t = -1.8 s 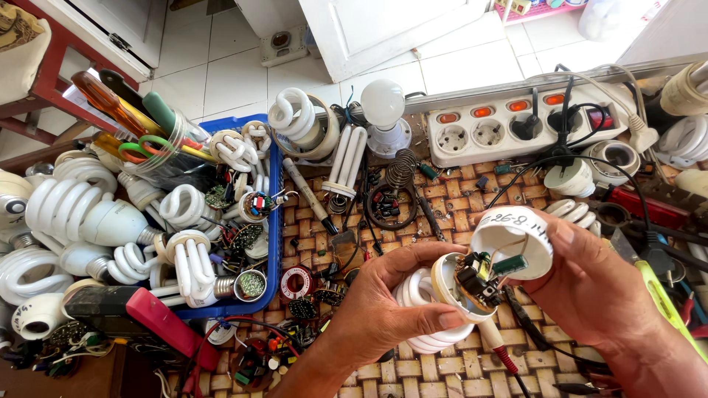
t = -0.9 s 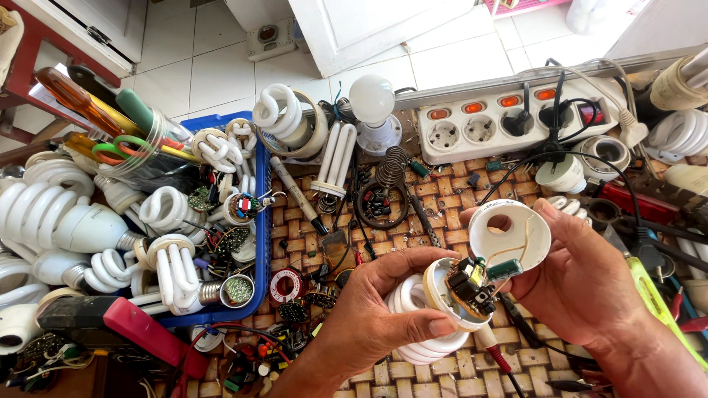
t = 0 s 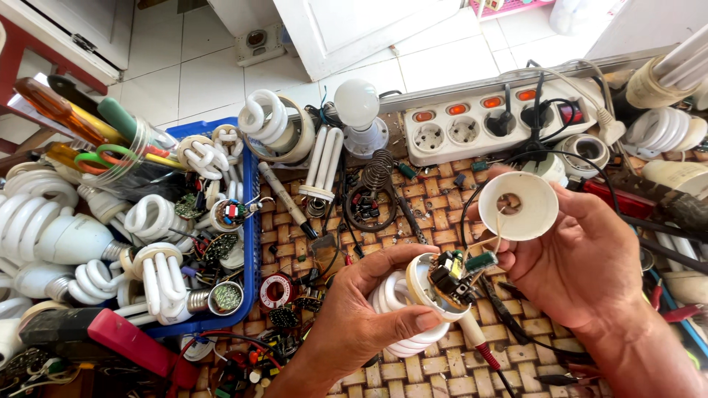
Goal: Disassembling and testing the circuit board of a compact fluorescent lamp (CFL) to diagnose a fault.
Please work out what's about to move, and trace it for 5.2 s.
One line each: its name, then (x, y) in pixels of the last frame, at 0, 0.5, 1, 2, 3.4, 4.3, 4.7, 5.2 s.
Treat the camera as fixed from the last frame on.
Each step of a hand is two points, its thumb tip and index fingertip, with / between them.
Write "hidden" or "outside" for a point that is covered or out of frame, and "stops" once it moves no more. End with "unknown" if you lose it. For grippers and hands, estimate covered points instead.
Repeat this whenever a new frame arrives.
spiral CFL tube with circuit board: (421, 302) (432, 290) (506, 273) (534, 287) stops
white plastic lamp housing with handwriting: (518, 206) (538, 186) (602, 199) (551, 263) (468, 278) (462, 286) (461, 282) (459, 274)
lime green utility knife: (633, 291) (633, 291) (633, 291) (633, 291) outside outside (658, 320) (659, 322)
left hand: (435, 320)/(433, 255) (459, 299)/(442, 240) (537, 277)/(499, 224) (592, 320)/(578, 230) (472, 236)/(482, 266) (466, 235)/(470, 279) (472, 242)/(460, 281) (475, 258)/(479, 257)
right hand: (555, 195)/(491, 176) (567, 182)/(538, 149) (643, 162)/(644, 152) (575, 248)/(560, 239) (513, 263)/(526, 279) (507, 267)/(507, 253) (494, 294)/(486, 294) (496, 289)/(482, 290)

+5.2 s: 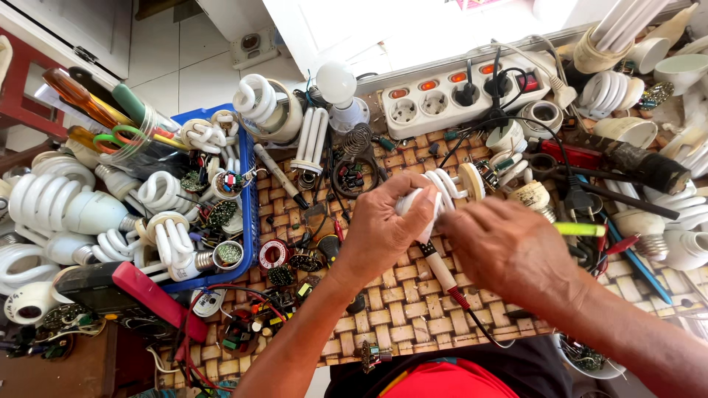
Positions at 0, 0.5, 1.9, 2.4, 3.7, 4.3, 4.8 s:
white plastic lamp housing with handwriting: (420, 212) (422, 208) (397, 187) (416, 203) (417, 209) (432, 200) (413, 209)
lime green utility knife: (573, 229) (581, 240) (584, 232) (561, 249) (554, 261) (569, 246) (581, 232)
left hand: (432, 195)/(438, 198) (429, 196)/(439, 189) (399, 174)/(406, 164) (427, 205)/(433, 185) (433, 206)/(426, 188) (449, 209)/(448, 183) (425, 189)/(432, 196)
right hand: (455, 227)/(443, 228) (466, 214)/(457, 238) (453, 213)/(450, 207) (446, 220)/(451, 222) (444, 239)/(454, 247) (451, 210)/(453, 219) (460, 205)/(462, 203)

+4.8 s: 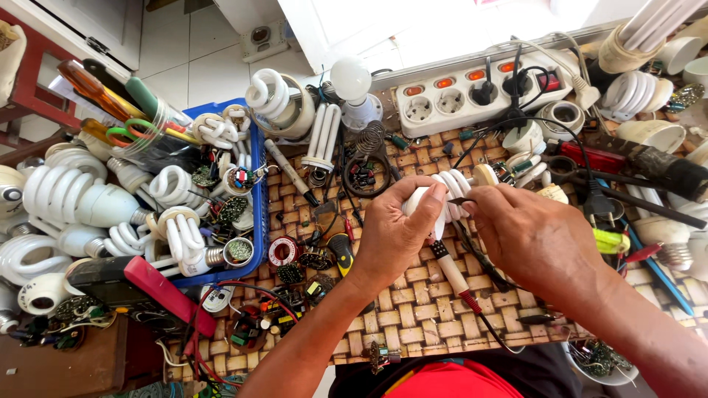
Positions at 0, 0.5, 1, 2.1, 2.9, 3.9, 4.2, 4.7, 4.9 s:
spiral CFL tube with circuit board: (466, 184) (466, 184) (466, 184) (466, 184) (466, 184) (457, 204) (492, 186) (485, 195) (472, 218)
white plastic lamp housing with handwriting: (427, 210) (438, 214) (435, 216) (439, 219) (435, 214) (499, 188) (567, 149) (594, 134) (565, 147)
lime green utility knife: (606, 240) (583, 256) (593, 257) hidden (598, 247) (581, 196) stops
left hand: (441, 190)/(446, 197) (451, 210)/(454, 198) (441, 208)/(452, 197) (447, 232)/(451, 190) (440, 204)/(446, 192) (501, 228)/(459, 174) (512, 232)/(488, 157) (514, 224)/(489, 164) (509, 251)/(493, 180)
right hand: (475, 207)/(477, 205) (456, 225)/(451, 216) (460, 220)/(471, 222) (465, 249)/(444, 239) (470, 217)/(472, 220) (481, 222)/(507, 156) (561, 166)/(577, 124) (617, 146)/(610, 129) (589, 161)/(569, 134)

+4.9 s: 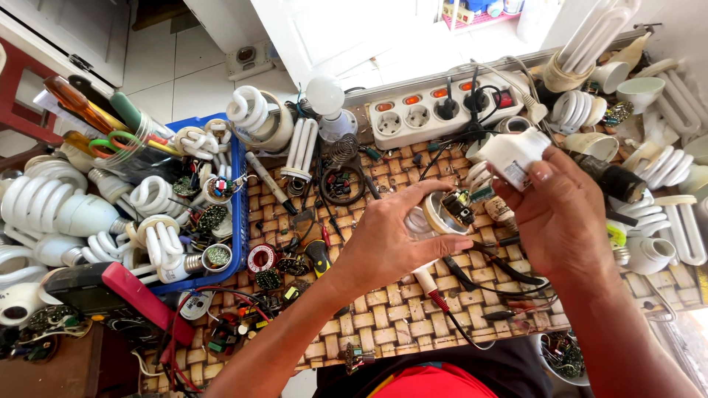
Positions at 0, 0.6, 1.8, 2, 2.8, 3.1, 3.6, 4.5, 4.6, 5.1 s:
spiral CFL tube with circuit board: (435, 218) (408, 253) (407, 248) (408, 247) (406, 244) (405, 246) (401, 258) (396, 271) stops
white plastic lamp housing with handwriting: (515, 156) (471, 180) (465, 191) (463, 192) (448, 204) (444, 205) (433, 215) (421, 214) stops
left hand: (467, 246)/(454, 185) (432, 251)/(438, 210) (430, 237)/(434, 217) (431, 232)/(431, 212) (428, 232)/(421, 209) (428, 236)/(427, 211) (429, 250)/(433, 211) (406, 235)/(424, 228) (406, 238)/(426, 228) (406, 234)/(424, 238)
right hand: (535, 168)/(519, 145) (505, 178)/(476, 166) (494, 185)/(466, 174) (490, 187)/(462, 176) (461, 210)/(446, 185) (456, 213)/(443, 190) (446, 225)/(435, 195) (438, 266)/(443, 196) (433, 266)/(427, 202) (452, 241)/(428, 207)

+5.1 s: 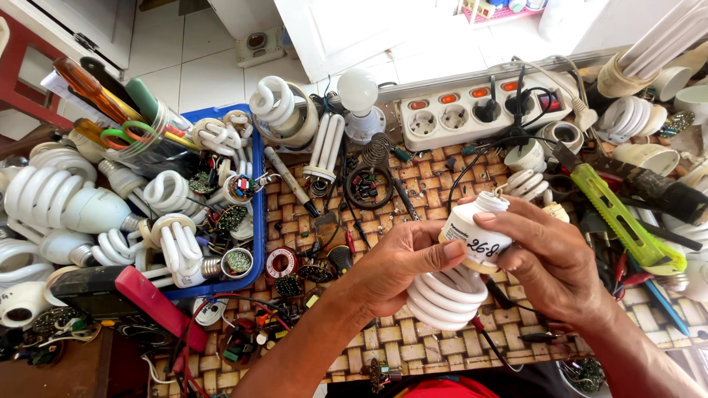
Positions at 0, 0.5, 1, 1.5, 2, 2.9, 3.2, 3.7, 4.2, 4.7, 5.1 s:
white plastic lamp housing with handwriting: (479, 228) (478, 223) (475, 217) (481, 229) (483, 235) (480, 231) (476, 229) (472, 230) (471, 230) (465, 235) (465, 234)
left hand: (460, 250)/(475, 253) (449, 233)/(476, 250) (449, 230)/(473, 242) (454, 239)/(477, 250) (465, 251)/(484, 253) (444, 229)/(491, 247) (441, 220)/(495, 261) (436, 210)/(488, 247) (438, 228)/(479, 261) (454, 241)/(473, 260) (458, 244)/(472, 263)
right hand: (513, 260)/(482, 219) (508, 246)/(490, 214) (508, 271)/(489, 208) (482, 277)/(490, 209) (510, 267)/(483, 226) (522, 246)/(493, 218) (509, 246)/(481, 218) (501, 243)/(469, 210) (501, 227)/(451, 204) (497, 220)/(449, 205) (489, 226)/(448, 205)

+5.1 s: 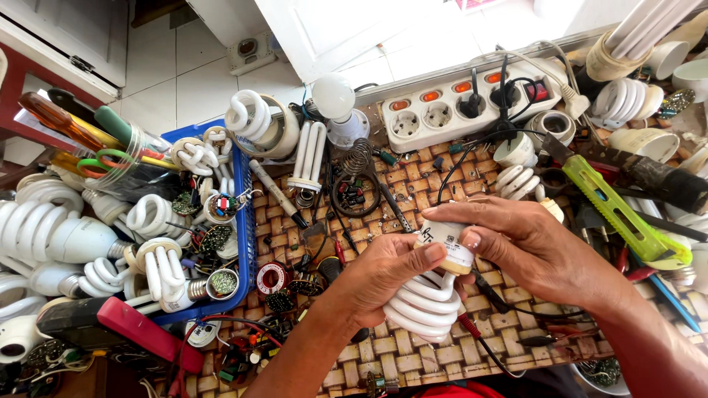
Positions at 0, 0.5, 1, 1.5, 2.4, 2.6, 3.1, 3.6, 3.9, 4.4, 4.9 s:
spiral CFL tube with circuit board: (424, 302) (426, 298) (422, 294) (422, 292) (430, 291) (428, 292) (426, 291) (429, 293) (433, 297) stops
white plastic lamp housing with handwriting: (447, 242) (442, 238) (434, 235) (432, 232) (447, 230) (449, 228) (447, 228) (450, 230) (452, 232) (461, 226) (455, 225)
left hand: (440, 254)/(460, 270) (458, 274)/(454, 260) (455, 268)/(451, 256) (456, 266)/(448, 251) (447, 259)/(459, 232) (436, 252)/(456, 230) (438, 246)/(449, 236) (441, 250)/(452, 238) (443, 253)/(456, 237) (441, 258)/(464, 219) (445, 260)/(456, 201)
right hand: (468, 235)/(429, 213) (463, 241)/(426, 220) (456, 239)/(427, 219) (450, 242)/(419, 216) (454, 270)/(438, 211) (456, 269)/(440, 209) (461, 267)/(441, 211) (458, 282)/(446, 216) (458, 277)/(447, 217) (474, 271)/(464, 212) (472, 270)/(456, 216)

